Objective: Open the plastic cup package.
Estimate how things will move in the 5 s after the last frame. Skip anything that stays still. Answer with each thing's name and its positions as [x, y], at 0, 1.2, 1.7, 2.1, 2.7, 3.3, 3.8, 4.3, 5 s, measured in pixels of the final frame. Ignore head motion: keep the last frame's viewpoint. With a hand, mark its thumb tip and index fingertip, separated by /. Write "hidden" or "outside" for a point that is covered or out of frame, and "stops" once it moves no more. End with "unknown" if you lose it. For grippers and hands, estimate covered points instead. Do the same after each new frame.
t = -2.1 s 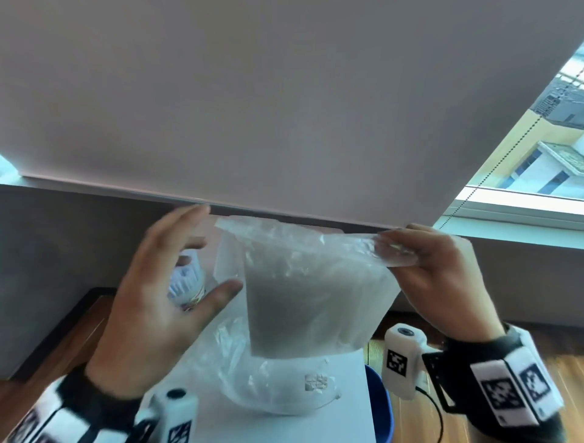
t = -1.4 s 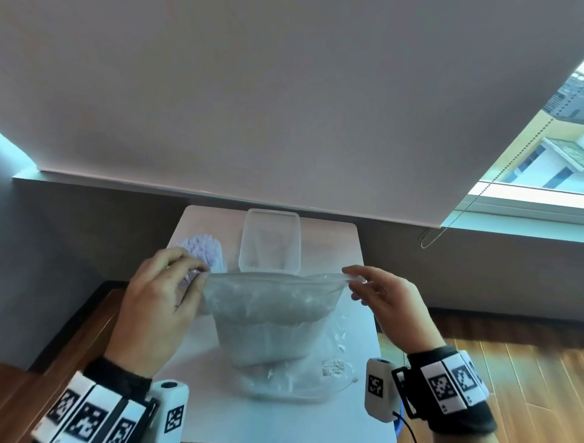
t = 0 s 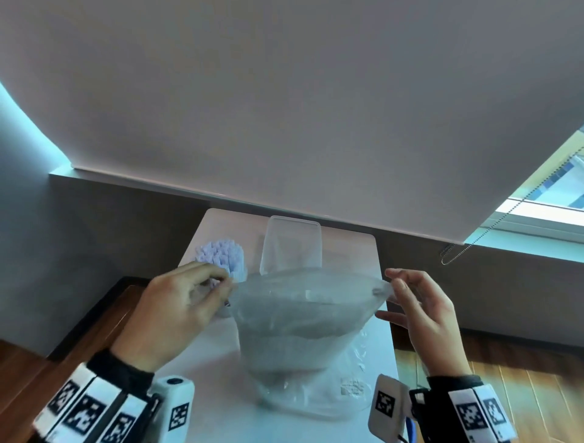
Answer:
clear plastic package of wrapped straws: [299, 322] [295, 339] [297, 332] [296, 327] [296, 321] [295, 322] [289, 329] [296, 331] [299, 322]
left hand: [237, 283]/[231, 288] [255, 317]/[271, 320] [258, 309]/[267, 315] [274, 350]/[277, 318] [286, 347]/[278, 339] [272, 346]/[271, 345] [270, 359]/[254, 317] [300, 375]/[290, 307] [311, 364]/[289, 293]
right hand: [396, 284]/[392, 284] [319, 310]/[311, 319] [339, 336]/[336, 304] [343, 327]/[350, 317] [325, 344]/[333, 343] [314, 363]/[319, 362] [308, 373]/[315, 365] [310, 373]/[316, 308] [299, 371]/[316, 297]

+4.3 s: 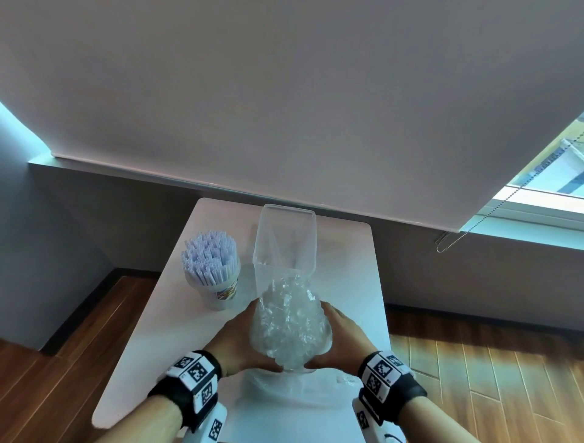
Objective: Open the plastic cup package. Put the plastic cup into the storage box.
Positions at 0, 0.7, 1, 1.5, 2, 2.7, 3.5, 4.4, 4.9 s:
clear plastic package of wrapped straws: [290, 324] [293, 316] [289, 301] [253, 312] [247, 310] [241, 312] [242, 311] [240, 314] [235, 315]
bunch of clear wrapped straws: hidden hidden hidden hidden hidden [279, 311] [289, 272] [272, 233] [272, 233]
left hand: [295, 371]/[284, 300] [306, 359]/[282, 287] [291, 343]/[262, 271] [258, 357]/[230, 298] [254, 353]/[226, 299] [251, 352]/[225, 302] [252, 349]/[224, 300] [248, 351]/[220, 304] [244, 353]/[221, 305]
right hand: [305, 366]/[311, 300] [293, 365]/[310, 290] [291, 339]/[301, 296] [263, 364]/[291, 282] [260, 338]/[275, 295] [272, 309]/[276, 290] [277, 254]/[285, 240] [264, 214]/[281, 178] [264, 306]/[250, 261]

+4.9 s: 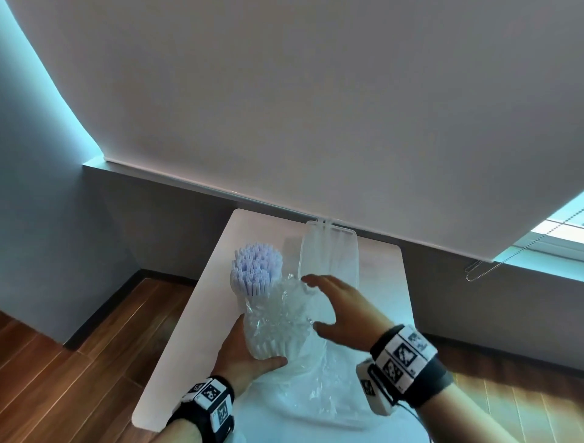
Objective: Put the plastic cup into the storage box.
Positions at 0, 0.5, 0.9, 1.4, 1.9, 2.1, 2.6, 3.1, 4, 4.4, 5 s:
bunch of clear wrapped straws: hidden [316, 320] [316, 324] [315, 329] [316, 307] [320, 297] [353, 256] [335, 255] hidden hidden hidden
left hand: [289, 366]/[264, 316] [288, 368]/[265, 320] [292, 370]/[267, 328] [287, 368]/[268, 327] [288, 368]/[268, 323] [290, 369]/[267, 321] [290, 367]/[266, 321] [290, 367]/[264, 319] [290, 364]/[265, 319] [290, 364]/[262, 321] [290, 365]/[263, 324]
right hand: [313, 322]/[302, 276] [308, 325]/[306, 301] [310, 326]/[304, 306] [310, 326]/[306, 314] [308, 293]/[307, 284] [317, 281]/[314, 272] [371, 202]/[372, 189] [330, 218]/[331, 199] [319, 285]/[298, 255] [304, 320]/[301, 277] [308, 311]/[298, 289]

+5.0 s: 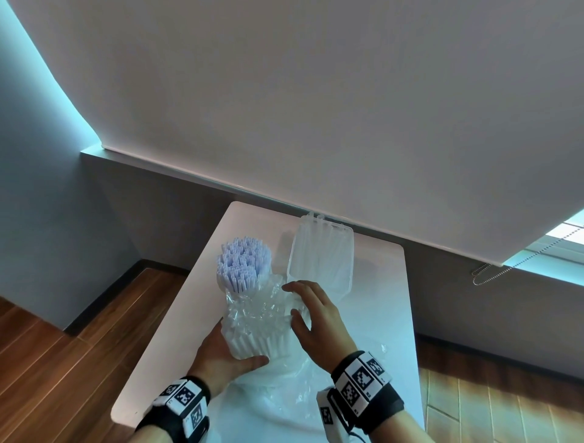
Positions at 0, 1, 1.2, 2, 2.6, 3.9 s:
bunch of clear wrapped straws: hidden [302, 308] [307, 306] [307, 301] [310, 291] [349, 229]
right hand: [294, 311]/[284, 288] [288, 309]/[291, 288] [294, 305]/[296, 280] [297, 294]/[292, 283] [303, 290]/[298, 268] [357, 168]/[362, 164]

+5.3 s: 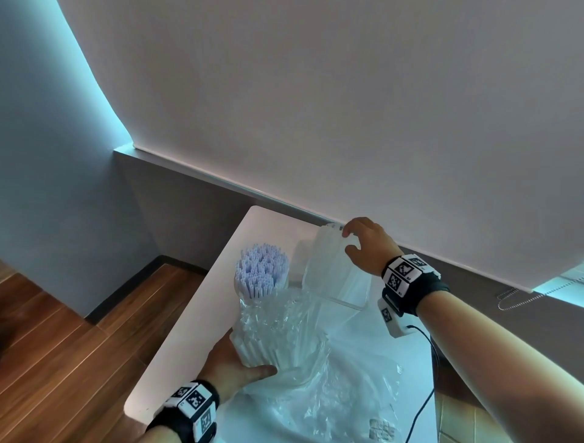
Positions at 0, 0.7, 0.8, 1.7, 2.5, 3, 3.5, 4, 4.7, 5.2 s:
clear plastic package of wrapped straws: [279, 340] [279, 339] [278, 340] [269, 335] [263, 337] [265, 338] [267, 339] [275, 343] stops
bunch of clear wrapped straws: hidden hidden hidden hidden [308, 327] [312, 324] [331, 301] [389, 242] [344, 271] [344, 271]
right hand: [349, 248]/[343, 237] [333, 252]/[330, 225] [333, 251]/[331, 223] [283, 359]/[314, 287] [295, 326]/[300, 308] [302, 315]/[307, 304] [324, 280]/[332, 272] [437, 184]/[456, 171] [345, 261]/[341, 236] [373, 276]/[352, 262]

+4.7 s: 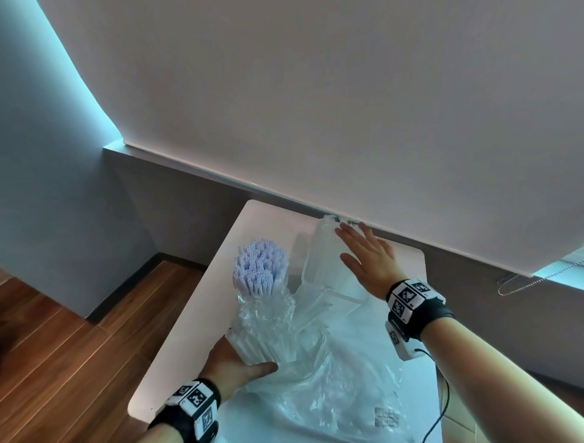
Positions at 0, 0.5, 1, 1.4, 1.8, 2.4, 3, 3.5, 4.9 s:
clear plastic package of wrapped straws: [274, 338] [273, 339] [275, 334] [270, 332] [270, 334] [270, 337] [261, 332] stops
left hand: [279, 375]/[259, 338] [277, 373]/[255, 334] [279, 375]/[262, 340] [285, 375]/[262, 316] [282, 379]/[259, 315] [294, 380]/[279, 322] [280, 380]/[264, 335] [284, 376]/[270, 334] [285, 370]/[265, 324]
right hand: [342, 253]/[338, 227] [371, 268]/[350, 254] [294, 366]/[314, 302] [287, 351]/[279, 304] [289, 344]/[288, 287] [282, 346]/[275, 303] [283, 329]/[285, 293] [277, 332]/[280, 311] [292, 316]/[286, 302]

